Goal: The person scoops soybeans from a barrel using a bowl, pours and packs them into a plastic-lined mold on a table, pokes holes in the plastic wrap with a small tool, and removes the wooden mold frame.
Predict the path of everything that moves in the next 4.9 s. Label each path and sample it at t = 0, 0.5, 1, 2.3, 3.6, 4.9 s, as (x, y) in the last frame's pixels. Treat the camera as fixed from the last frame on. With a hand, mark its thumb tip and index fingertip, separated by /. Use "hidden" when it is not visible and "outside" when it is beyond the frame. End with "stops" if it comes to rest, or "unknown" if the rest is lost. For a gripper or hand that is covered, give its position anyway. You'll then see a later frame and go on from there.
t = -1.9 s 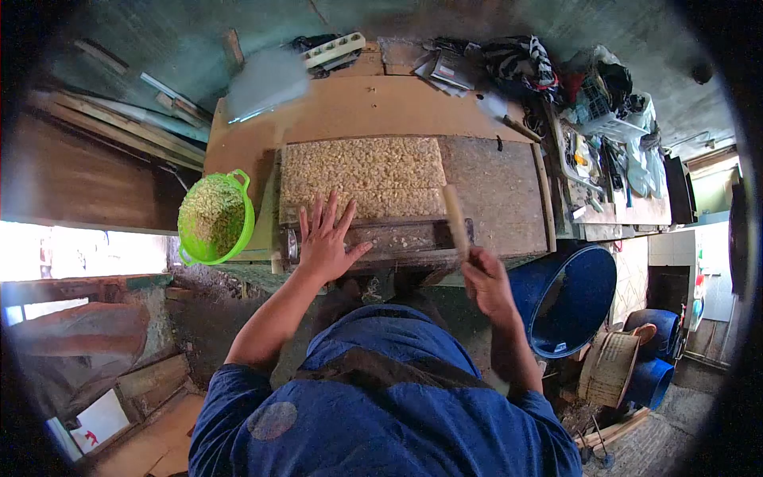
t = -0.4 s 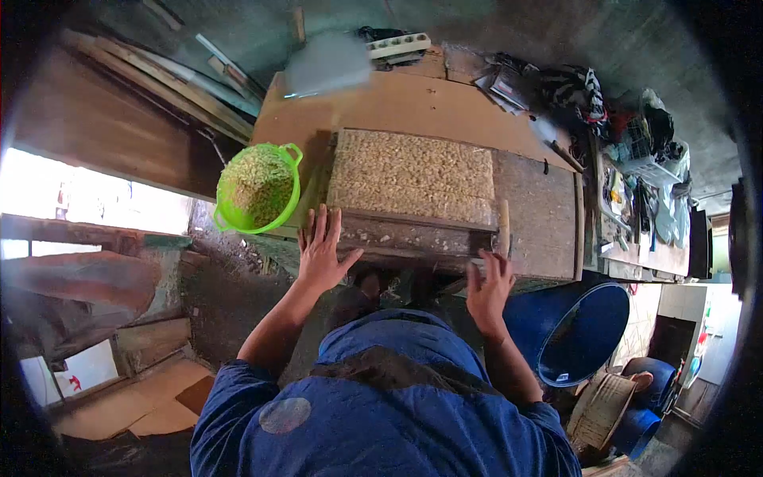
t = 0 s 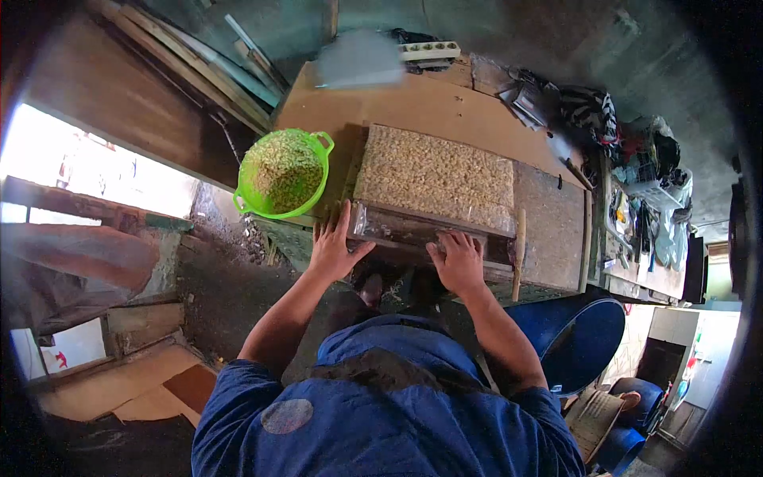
green plastic colander bowl: (283, 174) (283, 174) (283, 174) (392, 275) (389, 284) (482, 298)
left hand: (372, 244)/(344, 199) (367, 245)/(344, 206) (279, 229)/(264, 221) (336, 270)/(334, 244) (324, 264)/(340, 255) (426, 265)/(430, 258)
right hand: (431, 245)/(442, 236) (402, 241)/(414, 233) (423, 249)/(431, 235) (430, 307)/(468, 252) (430, 292)/(457, 254) (522, 309)/(542, 281)

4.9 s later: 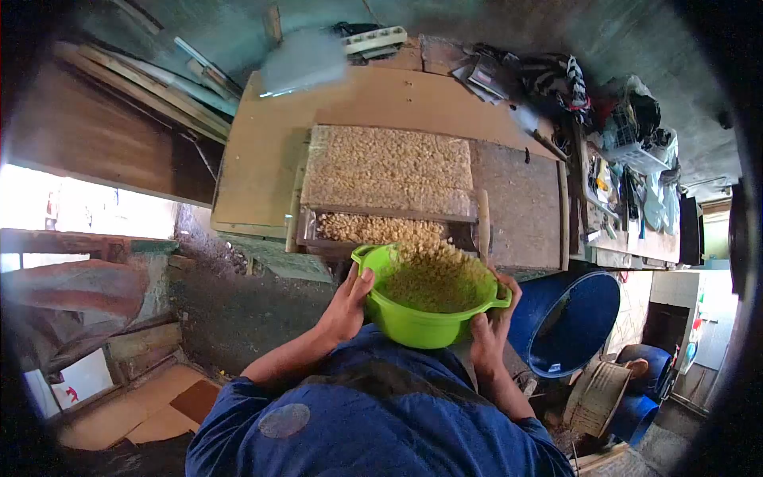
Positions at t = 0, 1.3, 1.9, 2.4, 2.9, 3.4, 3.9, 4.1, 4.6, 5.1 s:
green plastic colander bowl: (430, 295) (351, 285) (376, 295) (459, 338) (540, 388) (582, 367) (585, 344) (575, 342) (562, 325) (553, 273)
left hand: (364, 266)/(377, 256) (282, 266)/(306, 251) (329, 270)/(344, 256) (419, 349)/(424, 320) (527, 391)/(533, 366) (569, 368)/(569, 353) (565, 355)/(562, 337) (559, 333)/(562, 309) (571, 294)/(579, 272) (566, 294)/(575, 271)
right hand: (474, 305)/(500, 271) (389, 292)/(425, 252) (447, 333)/(462, 293) (476, 377)/(488, 355) (541, 423)/(540, 405) (565, 389)/(562, 390) (581, 358)/(578, 370) (568, 354)/(569, 365) (556, 325)/(563, 340) (543, 283)/(546, 281)

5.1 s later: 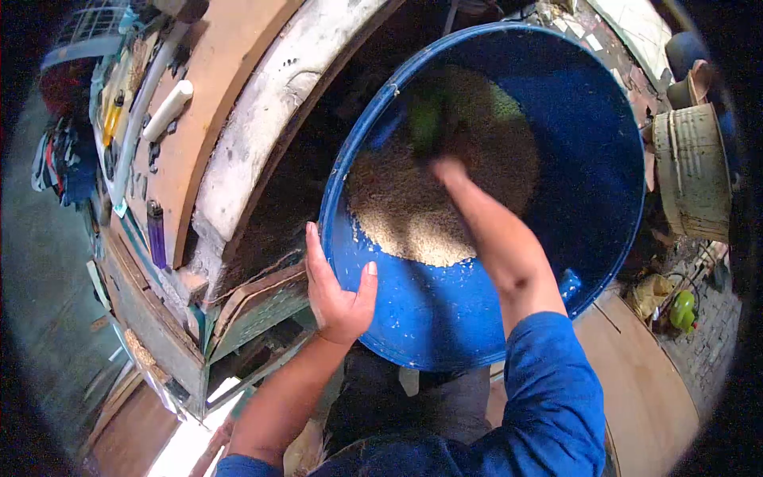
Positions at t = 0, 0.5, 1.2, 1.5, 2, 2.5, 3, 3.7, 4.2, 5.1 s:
green plastic colander bowl: (429, 122) (471, 153) (461, 236) (437, 222) (397, 220) (429, 180) (405, 216) (401, 250) (474, 319) outside
right hand: (419, 166)/(431, 147) (462, 203)/(479, 172) (447, 250)/(491, 231) (434, 243)/(481, 211) (409, 237)/(438, 197) (429, 198)/(468, 178) (434, 230)/(450, 191) (437, 260)/(442, 209) (497, 370)/(531, 309) outside/(603, 471)

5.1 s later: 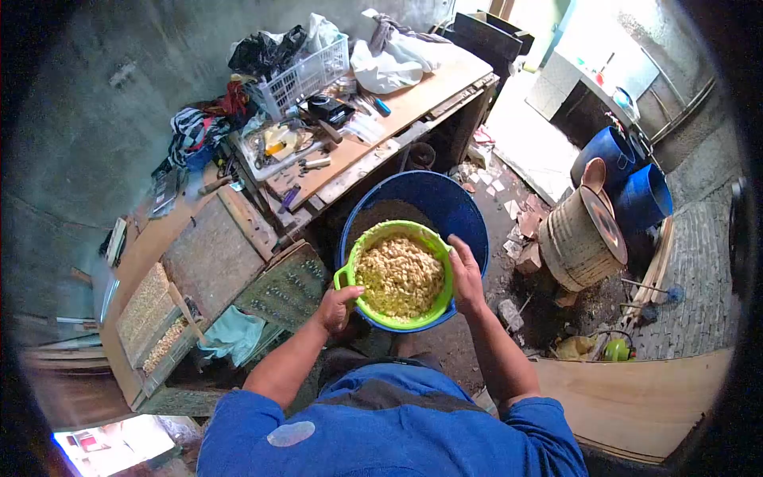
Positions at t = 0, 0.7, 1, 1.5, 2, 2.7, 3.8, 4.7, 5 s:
green plastic colander bowl: (399, 275) (417, 293) (400, 309) (320, 367) (208, 437) (155, 409) (136, 405) (145, 393) (146, 386)
left hand: (357, 287)/(368, 278) (386, 319)/(388, 314) (365, 327)/(372, 320) (287, 393)/(278, 365) (207, 456)/(203, 437) (154, 435)/(162, 422) (131, 416)/(140, 407) (137, 397)/(150, 390) (132, 388)/(148, 381)
right hand: (451, 252)/(453, 237) (469, 275)/(465, 268) (468, 263)/(464, 253) (428, 314)/(436, 297) (237, 461)/(213, 395) (150, 407)/(147, 357) (132, 406)/(138, 368) (137, 393)/(146, 357) (140, 381)/(152, 348)

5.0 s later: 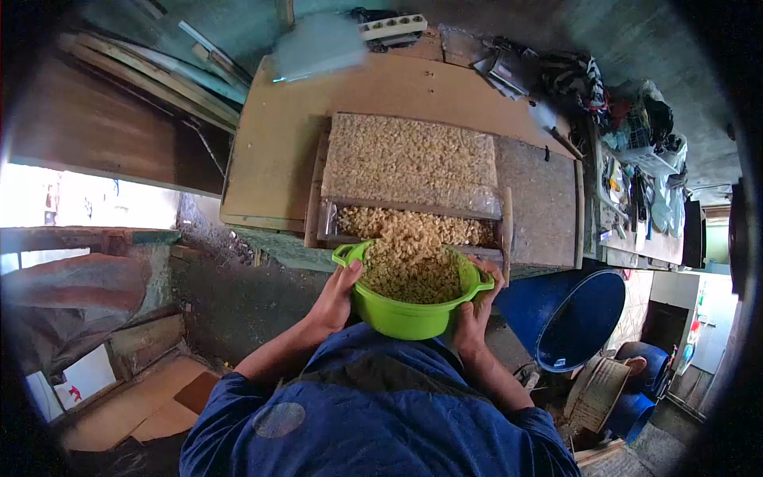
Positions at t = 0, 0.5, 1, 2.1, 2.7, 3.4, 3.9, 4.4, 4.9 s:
green plastic colander bowl: (411, 286) (451, 287) (479, 284) (382, 279) (404, 285) (375, 289) (314, 294) (299, 298) (298, 296)
left hand: (353, 258)/(374, 256) (395, 262)/(408, 258) (421, 257)/(435, 255) (319, 260)/(347, 252) (340, 256)/(360, 247) (326, 325)/(326, 283) (279, 325)/(264, 280) (266, 331)/(247, 293) (260, 322)/(242, 284)
right hand: (465, 304)/(488, 259) (506, 300)/(524, 263) (531, 293)/(544, 260) (437, 290)/(460, 245) (450, 298)/(481, 256) (440, 334)/(458, 261) (298, 289)/(315, 249) (257, 296)/(262, 290) (288, 259)/(274, 274)

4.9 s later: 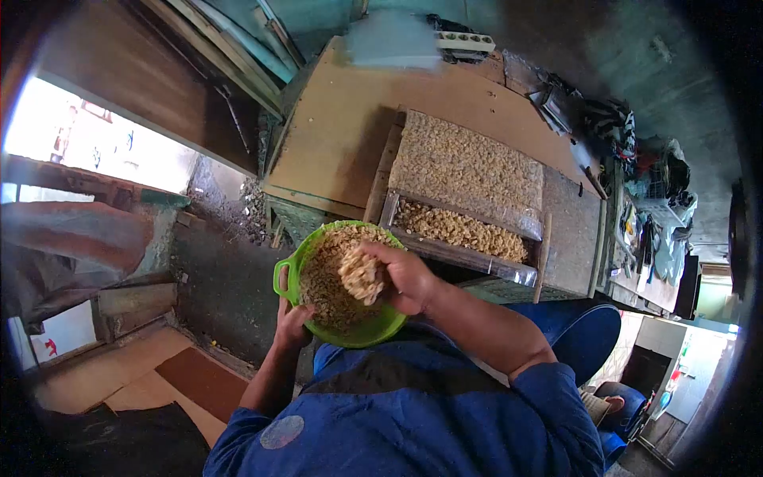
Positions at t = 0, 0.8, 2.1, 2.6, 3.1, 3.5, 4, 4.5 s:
green plastic colander bowl: (351, 284) (340, 282) (357, 289) (377, 296) (367, 298) (350, 304) (336, 289) (306, 245)
left hand: (307, 306)/(285, 263) (298, 311)/(277, 271) (316, 305)/(309, 269) (335, 314)/(325, 276) (328, 319)/(313, 278) (308, 330)/(292, 282) (289, 315)/(274, 268) (260, 270)/(252, 234)
right hand: (363, 243)/(344, 256) (416, 201)/(413, 197) (411, 248)/(410, 216) (413, 223)/(404, 211) (413, 229)/(403, 215) (351, 324)/(340, 312) (378, 253)/(379, 245) (426, 207)/(426, 197)

